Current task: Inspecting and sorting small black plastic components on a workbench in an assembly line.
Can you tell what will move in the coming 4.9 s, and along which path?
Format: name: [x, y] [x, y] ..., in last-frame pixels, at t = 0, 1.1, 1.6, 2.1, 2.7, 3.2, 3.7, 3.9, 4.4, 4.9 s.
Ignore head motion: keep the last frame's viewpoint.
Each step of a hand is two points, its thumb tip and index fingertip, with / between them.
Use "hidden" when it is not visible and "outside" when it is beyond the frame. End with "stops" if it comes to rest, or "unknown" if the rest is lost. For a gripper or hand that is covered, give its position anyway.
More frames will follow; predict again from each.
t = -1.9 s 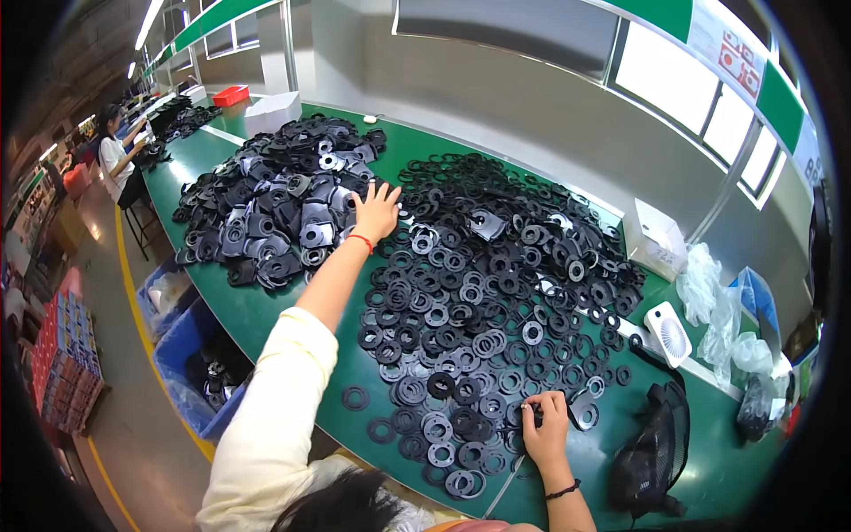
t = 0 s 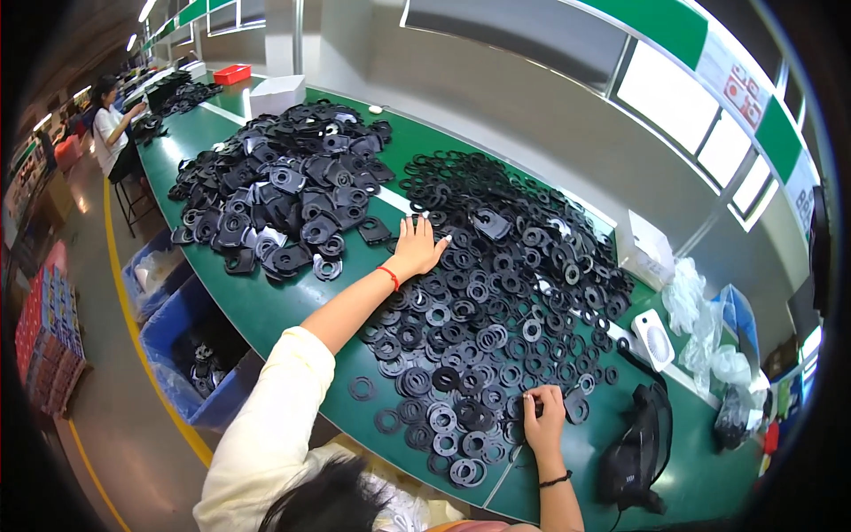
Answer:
pile of black plastic rings and plates: [489, 301] [497, 324] [496, 306] [498, 294] [502, 300] [501, 294] [487, 293] stops
left hand: [447, 241]/[424, 218] [394, 423]/[421, 362] [444, 409]/[464, 353] [494, 380]/[506, 350] [475, 355]/[477, 338] [473, 357]/[475, 343] [476, 364]/[477, 350] [475, 363]/[476, 354] [480, 373]/[480, 364] unknown
right hand: [529, 397]/[531, 397] [439, 463]/[448, 425] [531, 361]/[541, 341] [617, 275]/[635, 278] [603, 280]/[604, 286] [605, 307]/[590, 296] [566, 209]/[583, 206] [556, 204]/[570, 198] [553, 212]/[563, 208] [593, 202]/[600, 208]

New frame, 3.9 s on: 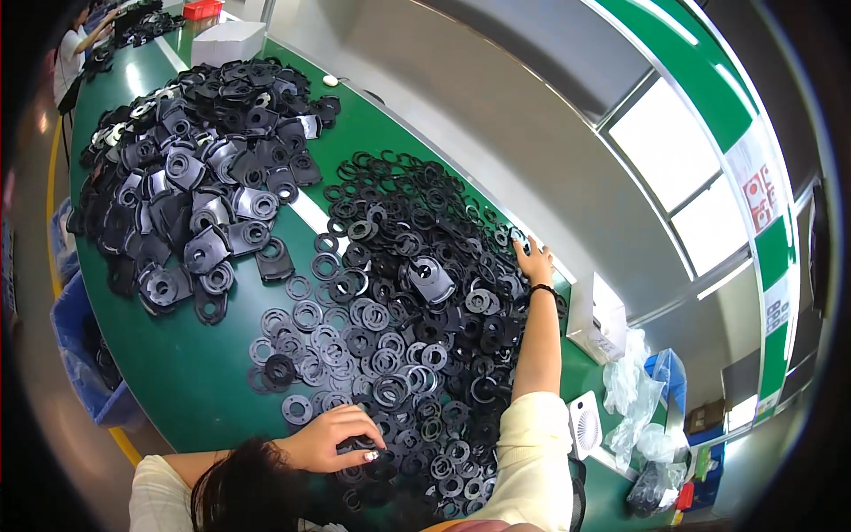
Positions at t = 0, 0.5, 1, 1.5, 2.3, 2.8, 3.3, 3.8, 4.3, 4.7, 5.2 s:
pile of black plastic rings and plates: [410, 326] [405, 327] [411, 332] [419, 332] [414, 349] [417, 333] [402, 361] [417, 353] [409, 352] [412, 365] [412, 356]
right hand: [513, 243]/[530, 237] [507, 251]/[520, 245] [557, 254]/[562, 260] [532, 293]/[540, 288] [491, 291]/[491, 286] [435, 250]/[451, 227] [442, 385]/[434, 337] [526, 279]/[548, 268] [496, 291]/[493, 262] [475, 365]/[456, 332] [559, 338]/[573, 334]

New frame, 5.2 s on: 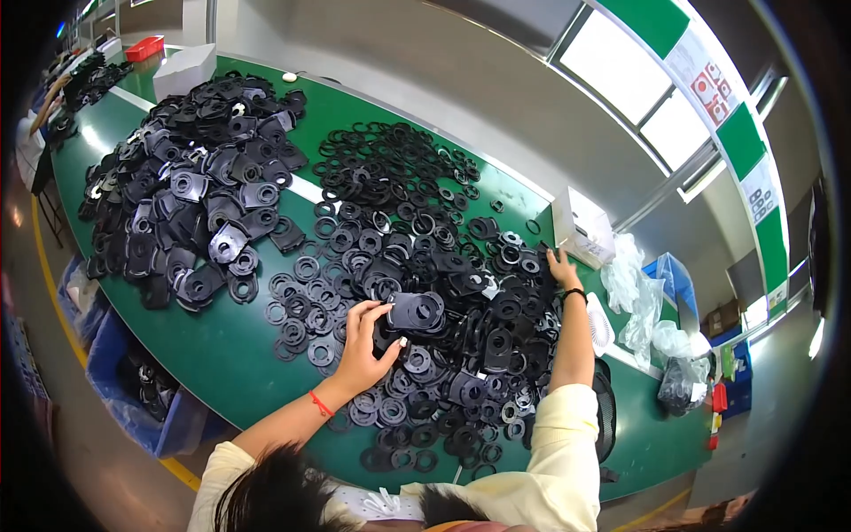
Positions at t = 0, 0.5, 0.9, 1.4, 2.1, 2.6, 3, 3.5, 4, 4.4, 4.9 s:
black plastic plate with round hole: [416, 311] [414, 307] [410, 312] [390, 302] [371, 290] [393, 316] [388, 324] [402, 333] [415, 351] [419, 345] [422, 296]
thin black plastic ring: hidden hidden hidden hidden hidden hidden [446, 326] [450, 334] [420, 341] hidden hidden
left hand: [399, 342]/[388, 307] [397, 335]/[396, 299] [399, 334]/[393, 308] [389, 323]/[372, 303] [382, 309]/[367, 294] [383, 308]/[387, 303] [398, 324]/[392, 316] [398, 325]/[406, 321] [409, 338]/[420, 325] [409, 333]/[414, 335] [406, 315]/[410, 306]
right hand: [545, 251]/[558, 246] [500, 262]/[508, 260] [460, 312]/[465, 299] [432, 327]/[438, 309] [404, 368]/[404, 345] [429, 321]/[425, 329] [440, 329]/[439, 317] [453, 311]/[456, 315] [416, 321]/[422, 316] [412, 322]/[430, 327] [438, 293]/[445, 310]

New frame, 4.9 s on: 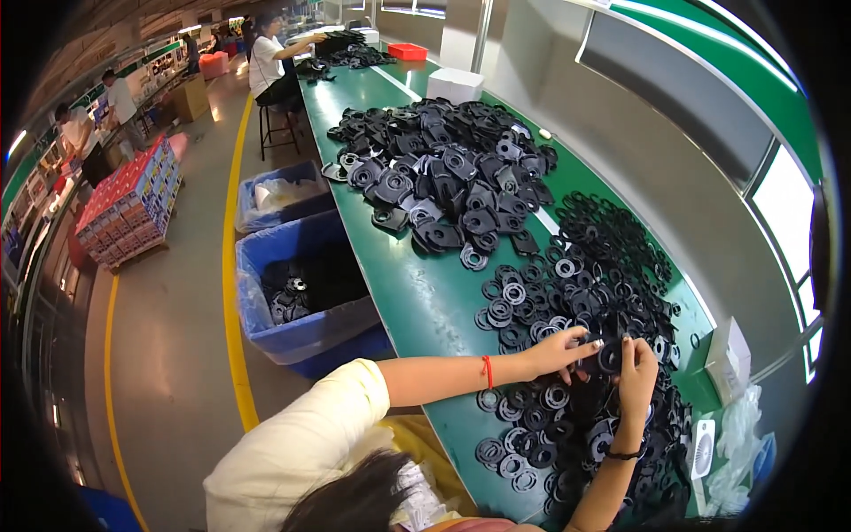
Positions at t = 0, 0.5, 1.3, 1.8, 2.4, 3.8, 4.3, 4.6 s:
black plastic plate with round hole: [609, 342] [605, 351] [609, 341] [606, 339] [589, 293] hidden hidden hidden
left hand: [596, 344]/[597, 345] [593, 347]/[594, 349] [587, 337]/[589, 341] [586, 335]/[584, 345] [568, 294]/[574, 289] [552, 339]/[562, 307] [546, 378]/[578, 338] [547, 367]/[577, 337]
right hand: [627, 339]/[624, 358] [609, 347]/[602, 364] [616, 339]/[606, 347] [597, 345]/[592, 361] [592, 358]/[592, 375] [546, 403]/[558, 376] [596, 361]/[613, 335] [586, 368]/[599, 338]

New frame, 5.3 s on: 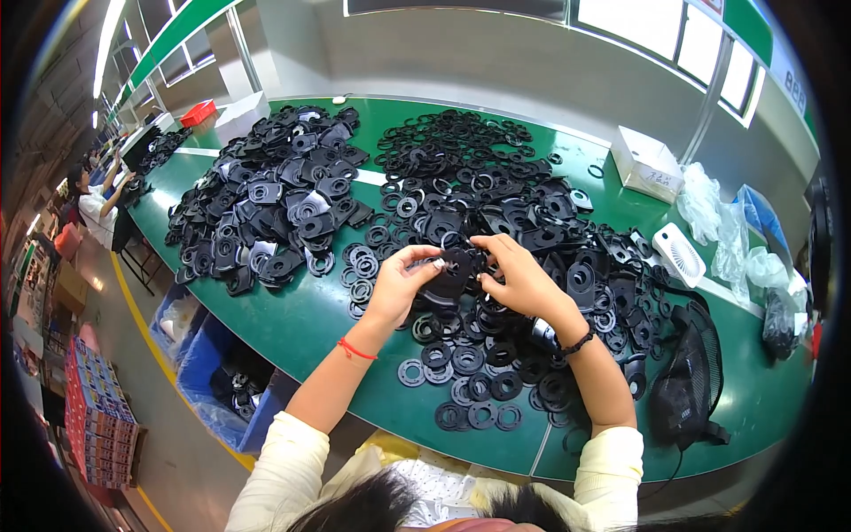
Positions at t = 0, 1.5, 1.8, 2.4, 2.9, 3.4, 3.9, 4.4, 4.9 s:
black plastic plate with round hole: [453, 273] [459, 286] [420, 266] [423, 263] [446, 284] [465, 300] [463, 299] [462, 301] [465, 306]
left hand: [438, 266]/[438, 249] [465, 285]/[467, 287] [427, 248]/[431, 249] [412, 243]/[425, 245] [432, 255]/[450, 258] [469, 298]/[479, 276] [468, 294]/[476, 278] [459, 280]/[476, 277] [464, 287]/[481, 283]
right hand: [485, 277]/[475, 241] [458, 300]/[482, 274] [463, 328]/[469, 299] [453, 326]/[438, 313] [469, 269]/[464, 268] [474, 266]/[474, 260] [473, 270]/[473, 262] [473, 269]/[470, 263] [475, 277]/[475, 272]

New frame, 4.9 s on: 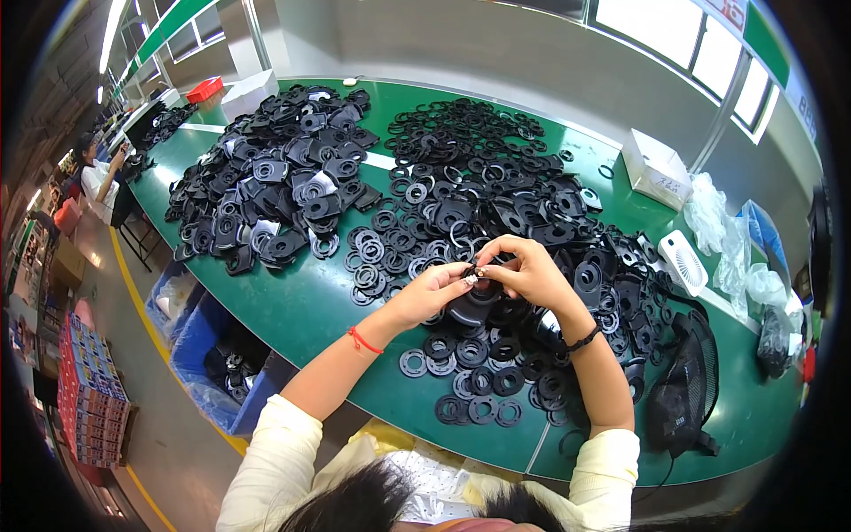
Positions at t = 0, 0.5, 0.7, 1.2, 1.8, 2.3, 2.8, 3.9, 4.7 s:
black plastic plate with round hole: [472, 298] [473, 287] [474, 284] [473, 282] [469, 262] [469, 265] [477, 242] hidden hidden
left hand: [472, 278]/[488, 276] [466, 269]/[473, 271] [463, 267]/[468, 272] [463, 262]/[464, 267] [460, 259]/[464, 250] [461, 261]/[465, 254] [453, 250]/[465, 256] [324, 199]/[337, 197] [444, 260]/[452, 233]
right hand: [484, 270]/[484, 264] [484, 263]/[477, 258] [484, 264]/[473, 261] [478, 261]/[472, 260] [477, 257]/[476, 265] [474, 262]/[471, 263] [480, 250]/[477, 242] [471, 275]/[475, 262] [453, 311]/[458, 288]

